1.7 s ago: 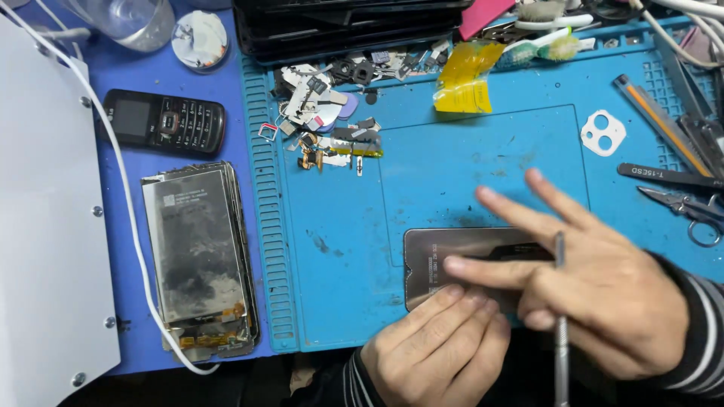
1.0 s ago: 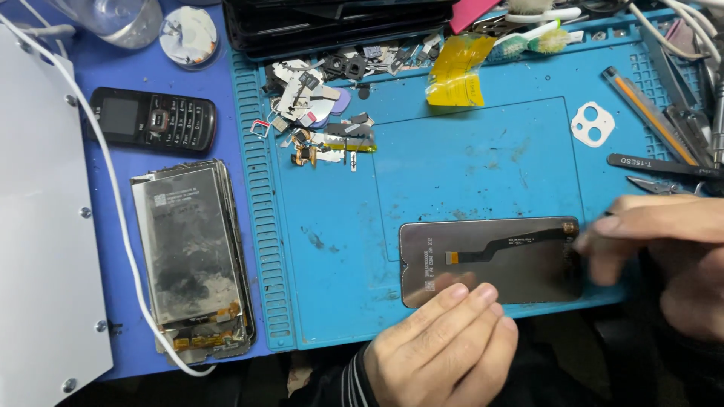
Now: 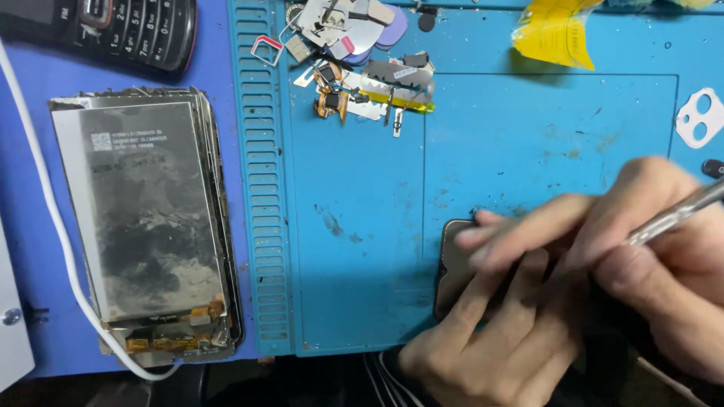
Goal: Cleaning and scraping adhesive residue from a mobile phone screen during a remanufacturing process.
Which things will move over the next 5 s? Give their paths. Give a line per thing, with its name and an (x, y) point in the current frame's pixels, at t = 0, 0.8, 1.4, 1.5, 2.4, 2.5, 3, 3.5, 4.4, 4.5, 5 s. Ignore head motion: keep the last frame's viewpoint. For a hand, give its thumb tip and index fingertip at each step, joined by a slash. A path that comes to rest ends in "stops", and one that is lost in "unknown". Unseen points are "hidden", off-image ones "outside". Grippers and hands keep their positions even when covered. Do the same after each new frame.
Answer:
phone screen panel with black flex cable: (543, 274) (546, 284) (552, 279) (552, 278) (550, 276) (551, 277) (550, 277) (551, 279) (553, 285) (552, 285) (560, 290)
metal scalpel scraper: (667, 219) (646, 206) (613, 221) (616, 224) (600, 221) (603, 223) (594, 214) (600, 217) (649, 223) (673, 217) outside
left hand: (564, 289)/(589, 274) (563, 297)/(587, 303) (538, 284)/(531, 285) (538, 282)/(530, 284) (534, 275)/(526, 286) (530, 277)/(527, 284) (529, 272)/(526, 287) (526, 272)/(525, 286) (532, 285)/(531, 297) (526, 290)/(538, 293) (524, 314)/(560, 296)
right hand: (611, 252)/(584, 264) (613, 216)/(621, 191) (597, 223)/(599, 200) (586, 224)/(578, 226) (555, 225)/(561, 243) (559, 228)/(566, 248) (546, 225)/(592, 203) (552, 228)/(600, 203) (623, 244)/(607, 240) (704, 277)/(639, 211) outside

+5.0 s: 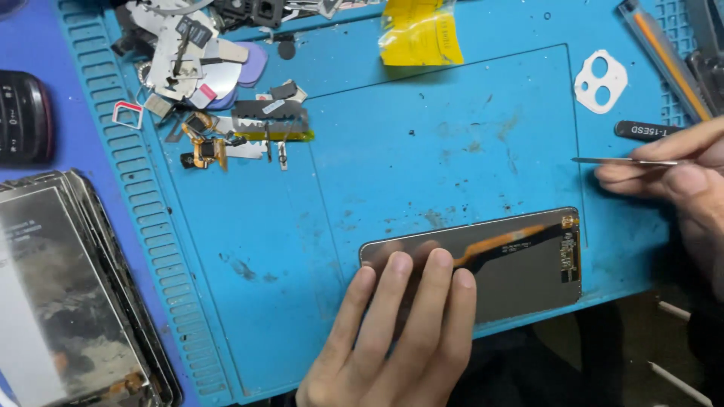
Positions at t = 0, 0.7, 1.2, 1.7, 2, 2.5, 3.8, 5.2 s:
phone screen panel with black flex cable: (473, 272) (482, 280) (471, 287) (466, 292) (467, 288) stops
metal scalpel scraper: (677, 164) (689, 166) (693, 189) (636, 181) (618, 190) (621, 195) (618, 199) (638, 204)
left hand: (447, 301)/(469, 281) (574, 321)/(601, 309) (563, 310)/(569, 313) (551, 296)/(558, 308) (547, 281)/(550, 288) (542, 286)/(537, 299) (535, 289)/(535, 303) (540, 286)/(538, 303)
right hand: (684, 157)/(648, 144) (675, 167)/(644, 154) (640, 198)/(631, 175) (584, 200)/(610, 156) (584, 205)/(597, 166) (572, 201)/(570, 208) (561, 199)/(550, 221) (602, 197)/(586, 204)

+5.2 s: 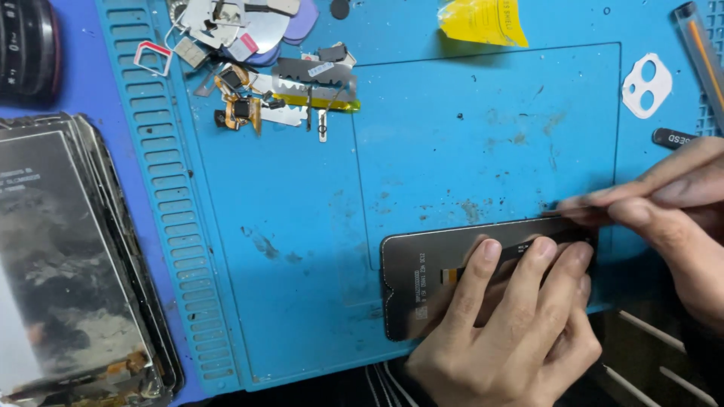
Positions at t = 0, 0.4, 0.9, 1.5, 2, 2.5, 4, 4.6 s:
metal scalpel scraper: (667, 203) (666, 207) (678, 209) outside outside outside outside outside
left hand: (566, 280)/(564, 297) (562, 288)/(567, 293) (561, 287)/(569, 292) (564, 285)/(567, 297) (566, 286)/(568, 303) (565, 285)/(567, 302) (555, 293)/(572, 297) (564, 290)/(572, 296)
right hand: (630, 195)/(611, 201) (577, 208)/(577, 228) (588, 207)/(594, 220) (606, 221)/(633, 190) (630, 207)/(644, 205) (632, 212)/(626, 205) (656, 210)/(653, 206) (640, 217)/(634, 216)

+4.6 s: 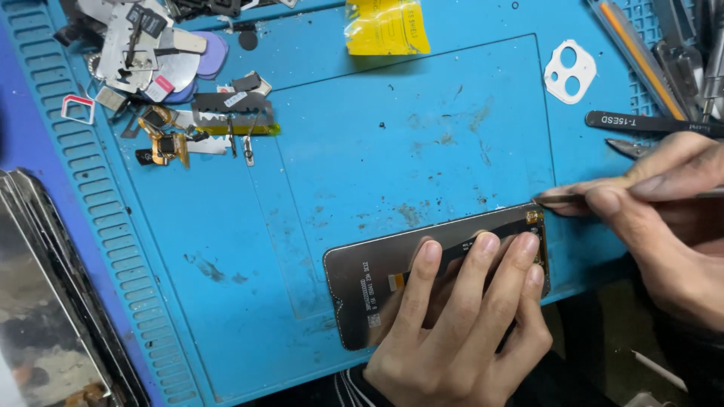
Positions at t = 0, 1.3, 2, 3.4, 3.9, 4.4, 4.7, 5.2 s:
phone screen panel with black flex cable: (438, 277) (440, 281) (456, 285) outside outside (450, 373) (439, 350) (424, 334)
metal scalpel scraper: (662, 196) (699, 219) outside (668, 173) stops
crumpled white cleaning cloth: hidden outside outside hidden outside (556, 219) (504, 287) (615, 265)
left hand: (517, 277)/(521, 281) (516, 275)/(537, 280) (489, 318)/(495, 306) outside outside outside/(305, 265) (435, 401)/(319, 273) (431, 381)/(307, 299)
right hand: (592, 197)/(587, 197) (607, 210)/(664, 192) outside/(647, 146) unknown

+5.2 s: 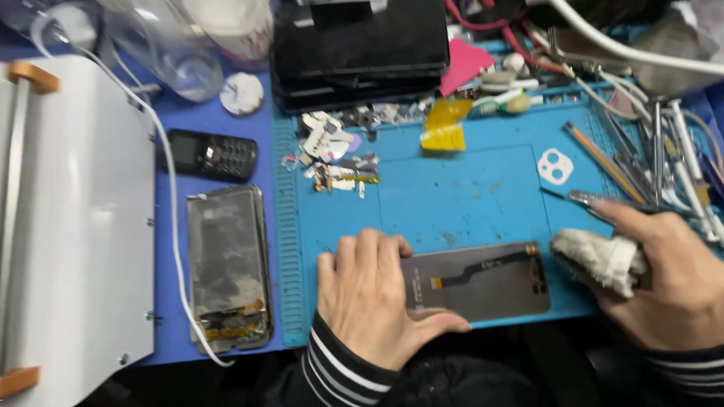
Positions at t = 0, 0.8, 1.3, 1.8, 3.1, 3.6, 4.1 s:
phone screen panel with black flex cable: (473, 285) (374, 256) (346, 251) (319, 256) (426, 320) (470, 243) (469, 245)
metal scalpel scraper: (605, 208) (605, 208) (605, 208) (605, 208) (605, 208) (605, 208) (632, 195)
crumpled white cleaning cloth: (600, 260) (615, 225) (639, 389) hidden (675, 268) (677, 219) (678, 150)
left hand: (477, 323)/(404, 256) (321, 304)/(291, 274) (298, 325)/(255, 300) (276, 335)/(230, 319) (392, 287)/(328, 223) (448, 226)/(438, 166) (474, 254)/(441, 178)
right hand: (587, 263)/(599, 204) (624, 237)/(634, 189) (619, 370)/(610, 367) (607, 348)/(625, 351) (694, 271)/(654, 237) unknown

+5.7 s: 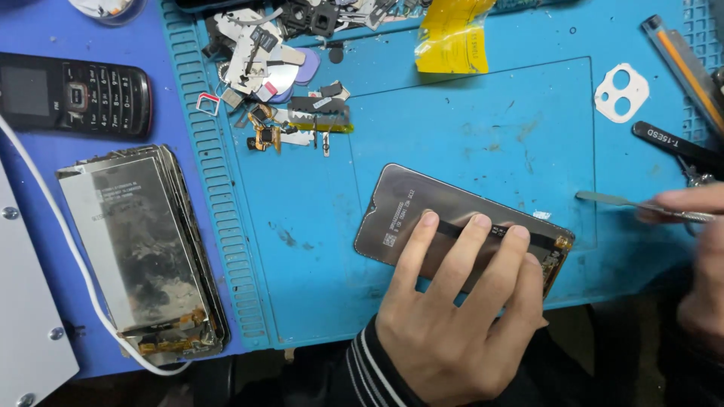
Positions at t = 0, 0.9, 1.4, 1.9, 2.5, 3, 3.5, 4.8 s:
phone screen panel with black flex cable: (464, 237) (442, 239) (446, 229) (435, 230) (432, 229) (435, 228) (435, 230) (450, 247)
metal scalpel scraper: (679, 213) (579, 221) (534, 203) (489, 188) (467, 181) (453, 177) (440, 173) (662, 231)
left hand: (539, 280)/(529, 261) (507, 319)/(481, 261) (447, 249)/(453, 227) (437, 249)/(438, 231) (437, 251)/(434, 237) (439, 255)/(439, 239) (442, 258)/(441, 242) (512, 301)/(534, 222)
right hand: (679, 228)/(658, 197) (518, 214)/(542, 207) (498, 208)/(521, 198) (463, 197)/(480, 191) (450, 190)/(466, 179) (434, 186)/(439, 176) (420, 186)/(417, 178) (601, 196)/(604, 209)

